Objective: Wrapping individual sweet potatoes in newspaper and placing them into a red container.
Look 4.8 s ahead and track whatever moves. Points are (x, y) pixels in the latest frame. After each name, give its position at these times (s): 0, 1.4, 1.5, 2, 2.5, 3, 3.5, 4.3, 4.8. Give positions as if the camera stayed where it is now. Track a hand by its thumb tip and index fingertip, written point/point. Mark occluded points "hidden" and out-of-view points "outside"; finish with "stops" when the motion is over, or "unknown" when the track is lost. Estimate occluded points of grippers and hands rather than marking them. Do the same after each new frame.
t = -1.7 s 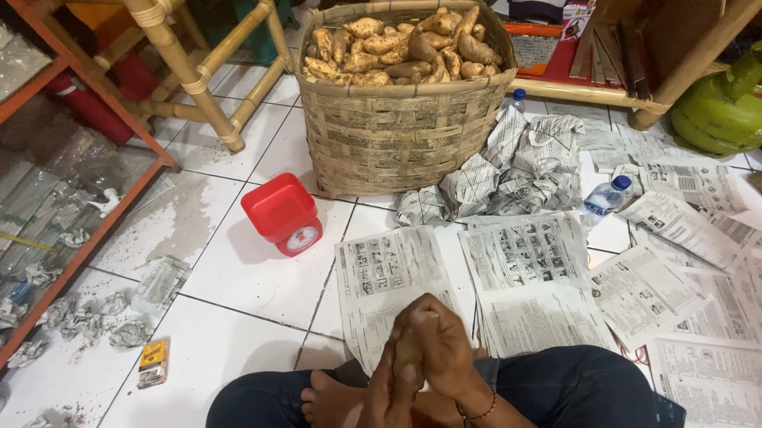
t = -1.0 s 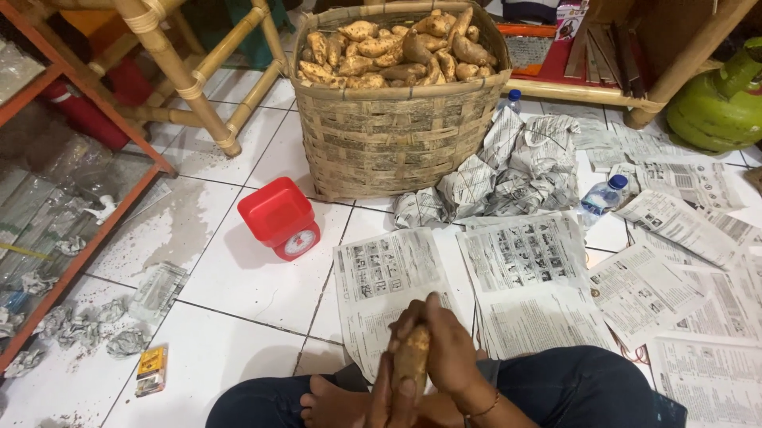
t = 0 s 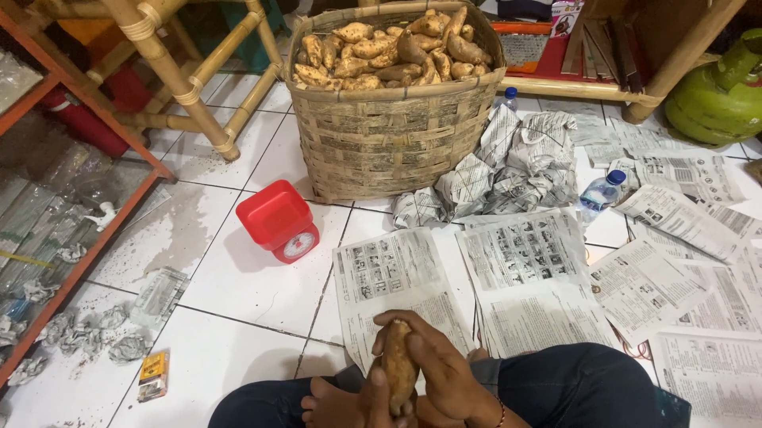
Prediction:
short sweet potato: (399, 361) (406, 376) (411, 384) (409, 383) (416, 352) (405, 376) (412, 362) (381, 367) (384, 363)
left hand: (385, 362)/(325, 392) (380, 366)/(406, 342) (380, 365)/(407, 340) (396, 369)/(386, 386) (402, 378)/(326, 391) (383, 366)/(406, 341) (394, 378)/(377, 367) (355, 335)/(381, 342) (375, 348)/(388, 344)
right hand: (408, 337)/(376, 323) (422, 341)/(385, 340) (419, 335)/(402, 357) (423, 321)/(406, 357) (409, 341)/(400, 344) (409, 324)/(393, 346) (426, 314)/(402, 346) (388, 401)/(376, 333) (378, 399)/(393, 323)

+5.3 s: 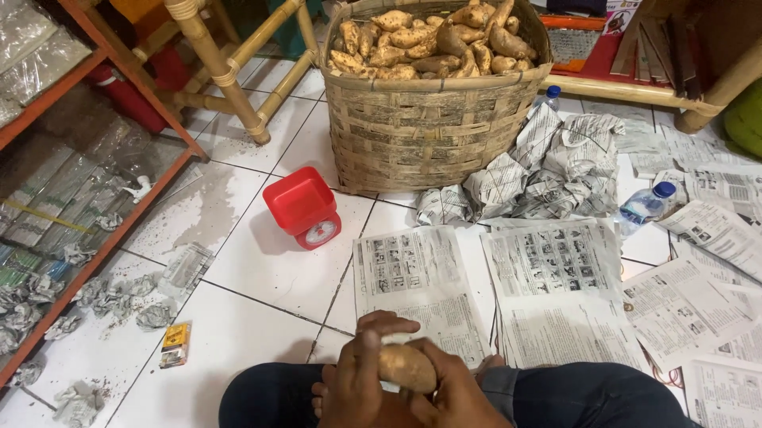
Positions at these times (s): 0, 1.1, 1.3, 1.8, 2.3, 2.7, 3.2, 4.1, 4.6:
short sweet potato: (406, 367) (413, 360) (410, 338) (444, 337) (453, 358) (456, 321) (457, 350) (421, 288) (399, 293)
left hand: (379, 338)/(410, 341) (407, 329)/(417, 318) (426, 343)/(419, 312) (442, 324)/(453, 307) (451, 314)/(476, 314) (478, 351)/(458, 292) (464, 389)/(473, 350) (395, 375)/(388, 370) (395, 372)/(385, 361)
right hand: (420, 398)/(395, 357) (411, 375)/(417, 336) (420, 354)/(423, 326) (426, 353)/(443, 319) (445, 391)/(431, 356) (450, 353)/(451, 304) (457, 346)/(446, 326) (418, 307)/(422, 278) (396, 303)/(406, 289)

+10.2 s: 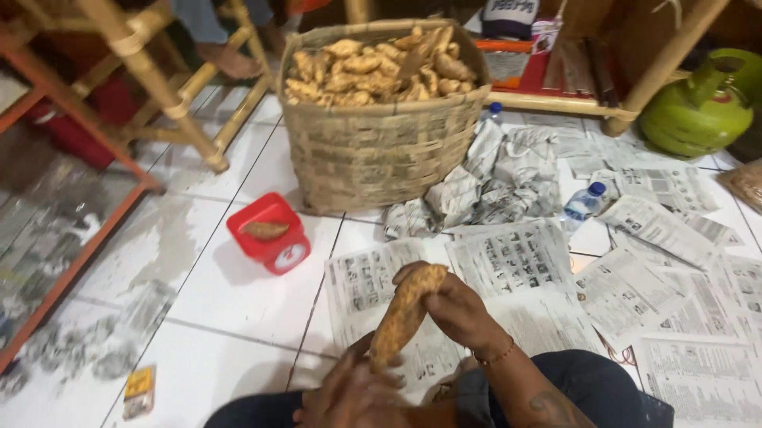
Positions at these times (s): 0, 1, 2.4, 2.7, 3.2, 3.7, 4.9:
long sweet potato: (404, 314) (390, 355) (388, 381) (383, 389) (392, 382) (404, 367) (416, 334)
left hand: (363, 379)/(371, 347) (377, 382)/(383, 372) (381, 385)/(383, 386) (403, 405)/(384, 362) (398, 408)/(380, 373) (413, 392)/(388, 359) (415, 361)/(402, 316)
right hand: (422, 302)/(398, 284) (379, 356)/(377, 315) (378, 369)/(375, 372) (385, 352)/(369, 354) (406, 321)/(383, 363) (419, 303)/(393, 346) (435, 279)/(417, 304)

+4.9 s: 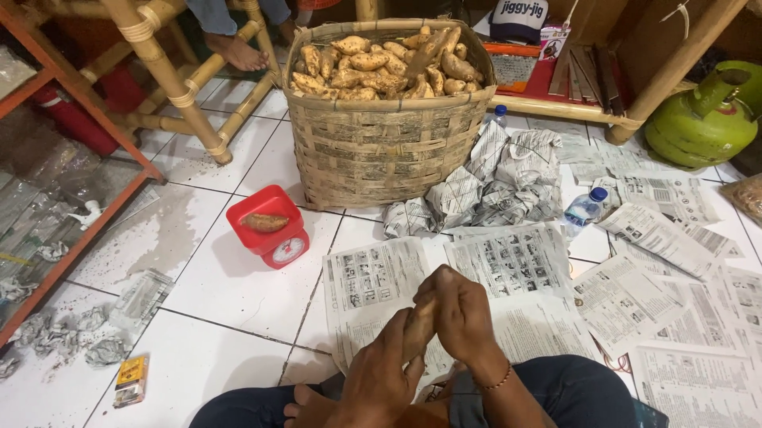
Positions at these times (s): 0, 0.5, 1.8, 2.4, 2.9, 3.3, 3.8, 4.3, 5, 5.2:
long sweet potato: (418, 329) (392, 308) (396, 321) (402, 352) (405, 343) (398, 340) (392, 334) (392, 320) stops
left hand: (415, 357)/(405, 312) (379, 312)/(368, 275) (405, 308)/(403, 298) (378, 299)/(402, 317) (394, 299)/(406, 311) (374, 288)/(397, 319) (371, 294)/(399, 309) (397, 319)/(405, 308) (410, 355)/(385, 316) (404, 356)/(394, 321)
right hand: (440, 275)/(421, 299) (426, 340)/(410, 299) (403, 343)/(417, 314) (415, 381)/(414, 381) (409, 379)/(397, 357) (394, 370)/(401, 331) (409, 343)/(384, 327) (419, 333)/(412, 371) (387, 309)/(378, 315) (401, 292)/(385, 300)

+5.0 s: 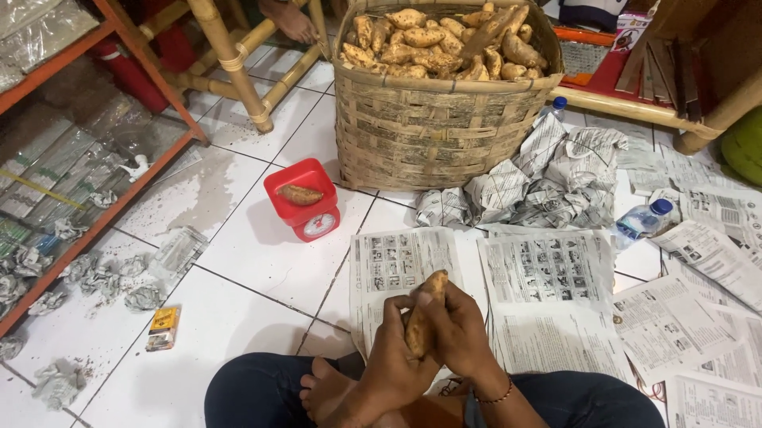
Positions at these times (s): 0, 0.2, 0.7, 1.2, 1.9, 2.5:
long sweet potato: (424, 315) (426, 309) (414, 300) (420, 254) (316, 179) (293, 181)
left hand: (441, 347)/(419, 304) (434, 347)/(427, 310) (377, 300)/(418, 294) (355, 322)/(353, 322) (331, 348)/(297, 302) (336, 353)/(298, 305)
right hand: (423, 297)/(411, 302) (438, 282)/(420, 288) (396, 332)/(392, 305) (416, 273)/(406, 259) (320, 193)/(333, 183) (288, 189)/(285, 183)

